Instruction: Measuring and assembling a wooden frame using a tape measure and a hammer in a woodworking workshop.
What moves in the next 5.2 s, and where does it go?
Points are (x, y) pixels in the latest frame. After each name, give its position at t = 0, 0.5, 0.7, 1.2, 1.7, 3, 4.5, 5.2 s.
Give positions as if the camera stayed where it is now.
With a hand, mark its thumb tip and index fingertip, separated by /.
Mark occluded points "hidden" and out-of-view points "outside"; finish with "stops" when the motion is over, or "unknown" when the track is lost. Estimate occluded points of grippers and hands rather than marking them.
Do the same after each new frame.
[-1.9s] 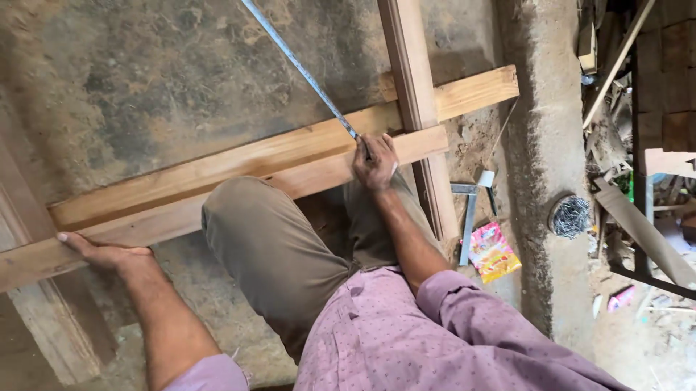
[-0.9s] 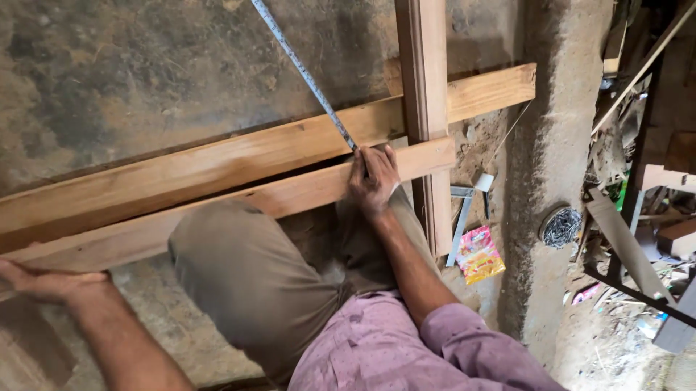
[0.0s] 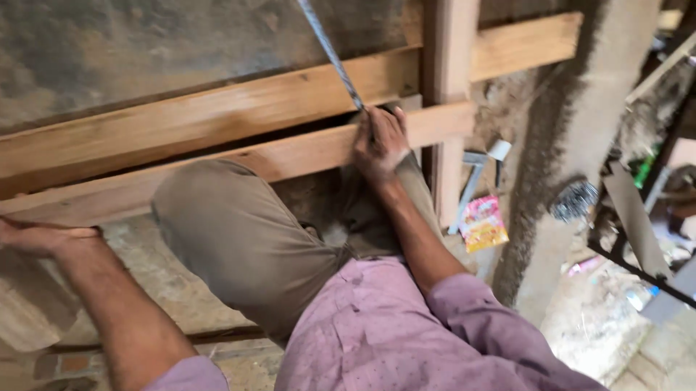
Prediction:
steel tape measure with long blade: (332, 56) outside outside outside outside outside (391, 44) (389, 50)
wooden frame with nailed cross batten: (256, 163) (194, 102) (185, 105) (191, 123) (185, 151) (185, 152) (266, 178) (283, 177)
left hand: outside/(3, 191) outside outside outside outside outside (425, 110)/(408, 87) (429, 116)/(421, 100)
right hand: (367, 115)/(370, 109) (342, 130)/(343, 112) (362, 97)/(365, 97) (361, 110)/(364, 116) (363, 140)/(368, 136) (360, 141)/(364, 136) (472, 113)/(467, 110) (492, 108)/(476, 107)

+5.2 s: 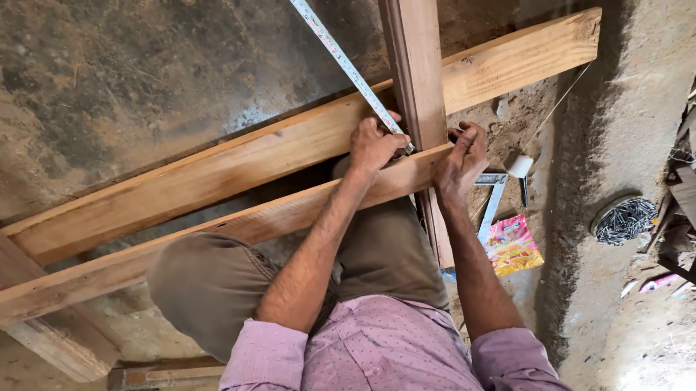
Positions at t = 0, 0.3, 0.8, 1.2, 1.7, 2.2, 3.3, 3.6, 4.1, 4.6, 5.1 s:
steel tape measure with long blade: (350, 72) (348, 71) (343, 62) (301, 8) outside outside outside (38, 69) outside outside outside
wooden frame with nailed cross batten: (248, 225) (248, 224) (245, 223) (241, 217) (247, 206) (250, 201) (169, 225) (135, 220) (135, 220) (135, 220) (79, 246)
left hand: (404, 139)/(396, 120) (402, 136)/(397, 121) (404, 136)/(391, 116) (402, 139)/(390, 117) (397, 147)/(387, 126) (396, 146)/(388, 135) (377, 159)/(361, 136) (232, 231)/(192, 202) (13, 295)/outside outside outside
right hand: (474, 128)/(461, 122) (471, 128)/(459, 124) (471, 133)/(459, 127) (462, 140)/(450, 147) (458, 141)/(442, 152) (454, 138)/(441, 145) (452, 142)/(444, 141) (308, 188)/(300, 174) outside/(2, 282) outside outside

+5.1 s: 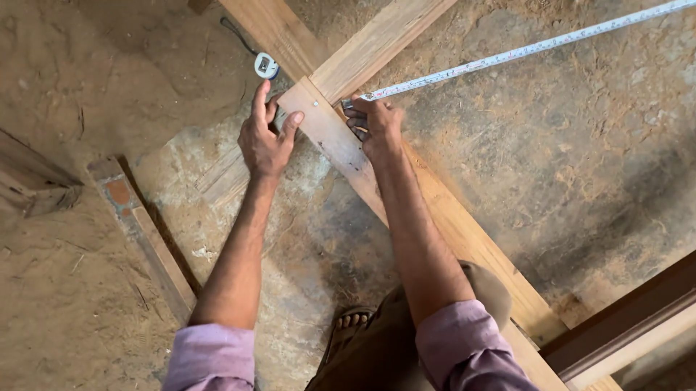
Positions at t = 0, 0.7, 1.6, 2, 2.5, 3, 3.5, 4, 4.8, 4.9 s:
steel tape measure with long blade: (520, 52) (498, 64) (467, 78) (475, 82) (476, 85) (477, 84) (457, 81) (595, 88) outside outside
wooden frame with nailed cross batten: (370, 187) (371, 194) (413, 251) (428, 254) (428, 258) (432, 257) (432, 257) (411, 248) (404, 235) (407, 237)
left hand: (303, 113)/(267, 80) (308, 115)/(269, 81) (298, 128)/(267, 101) (301, 135)/(270, 109) (301, 137)/(272, 110) (302, 136)/(272, 110) (305, 131)/(273, 106) (305, 132)/(278, 107) (309, 123)/(283, 99) (309, 123)/(284, 99)
right hand: (355, 97)/(355, 101) (354, 101)/(352, 103) (350, 112)/(344, 112) (343, 118)/(341, 121) (342, 120)/(339, 123) (343, 119)/(339, 123) (343, 121)/(341, 124) (486, 163)/(481, 168) (626, 228)/(611, 233) (641, 234)/(625, 238)

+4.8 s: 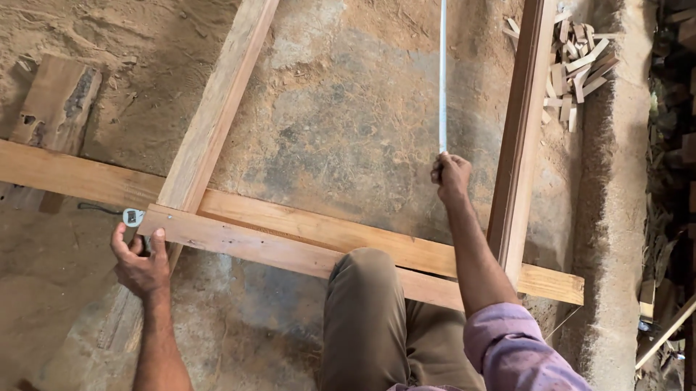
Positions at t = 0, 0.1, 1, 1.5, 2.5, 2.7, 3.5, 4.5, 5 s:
steel tape measure with long blade: (443, 78) (450, 81) (434, 120) (450, 90) (489, 14) (489, 14) hidden hidden hidden
wooden frame with nailed cross batten: (310, 261) (313, 261) (313, 258) (312, 255) (388, 265) (394, 266) (386, 265) stops
left hand: (163, 230)/(126, 227) (163, 230)/(127, 226) (159, 225)/(122, 221) (159, 223)/(121, 218) (330, 224)/(318, 223) (331, 224)/(318, 226) (322, 222)/(309, 230) (314, 224)/(302, 231) (314, 223)/(302, 229)
right hand: (444, 151)/(439, 160) (454, 149)/(448, 157) (446, 194)/(442, 197) (454, 214)/(455, 205) (480, 317)/(521, 310) (481, 314)/(514, 313) (485, 313)/(505, 322) stops

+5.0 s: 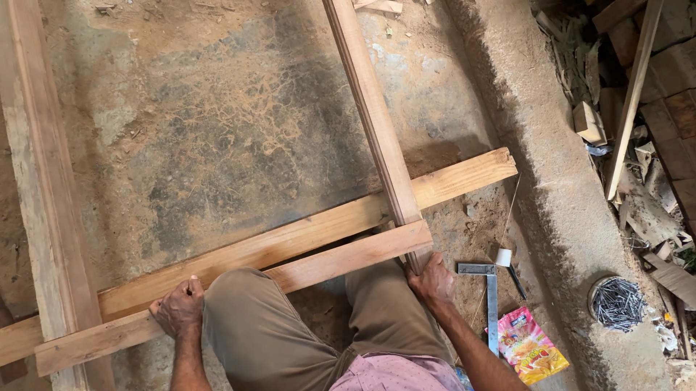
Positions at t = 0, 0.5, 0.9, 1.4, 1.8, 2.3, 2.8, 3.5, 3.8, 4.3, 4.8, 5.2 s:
left hand: (192, 276)/(192, 284) (192, 278)/(191, 285) (190, 278)/(191, 288) (190, 279)/(191, 288) (189, 279)/(191, 288) (190, 280)/(190, 289) (189, 282)/(192, 293) (190, 281)/(192, 293) (190, 282)/(193, 294) stops

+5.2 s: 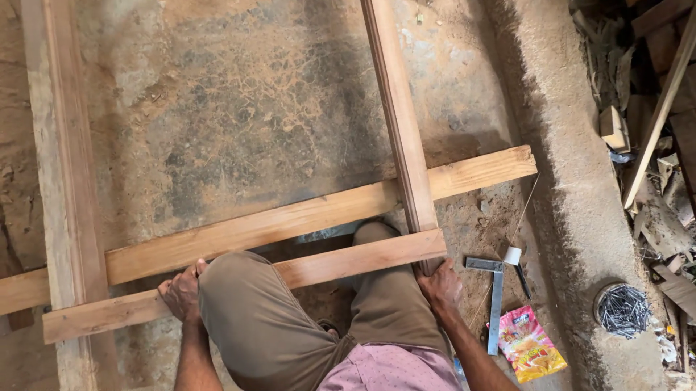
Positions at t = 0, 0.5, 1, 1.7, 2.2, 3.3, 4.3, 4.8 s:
wooden frame with nailed cross batten: (281, 275) (279, 276) (282, 275) (283, 276) (283, 277) (286, 274) (236, 274) (226, 272)
left hand: (201, 262)/(201, 274) (197, 259)/(198, 273) (198, 262)/(200, 271) (197, 264)/(199, 272) (197, 262)/(199, 269) (186, 273)/(166, 272) (172, 270)/(130, 294) (168, 266)/(143, 270)
right hand: (411, 263)/(445, 265) (410, 263)/(444, 264) (411, 262)/(445, 263) (410, 264)/(444, 264) (410, 264)/(444, 264) (410, 261)/(444, 261) (414, 250)/(445, 249) (408, 246)/(440, 235)

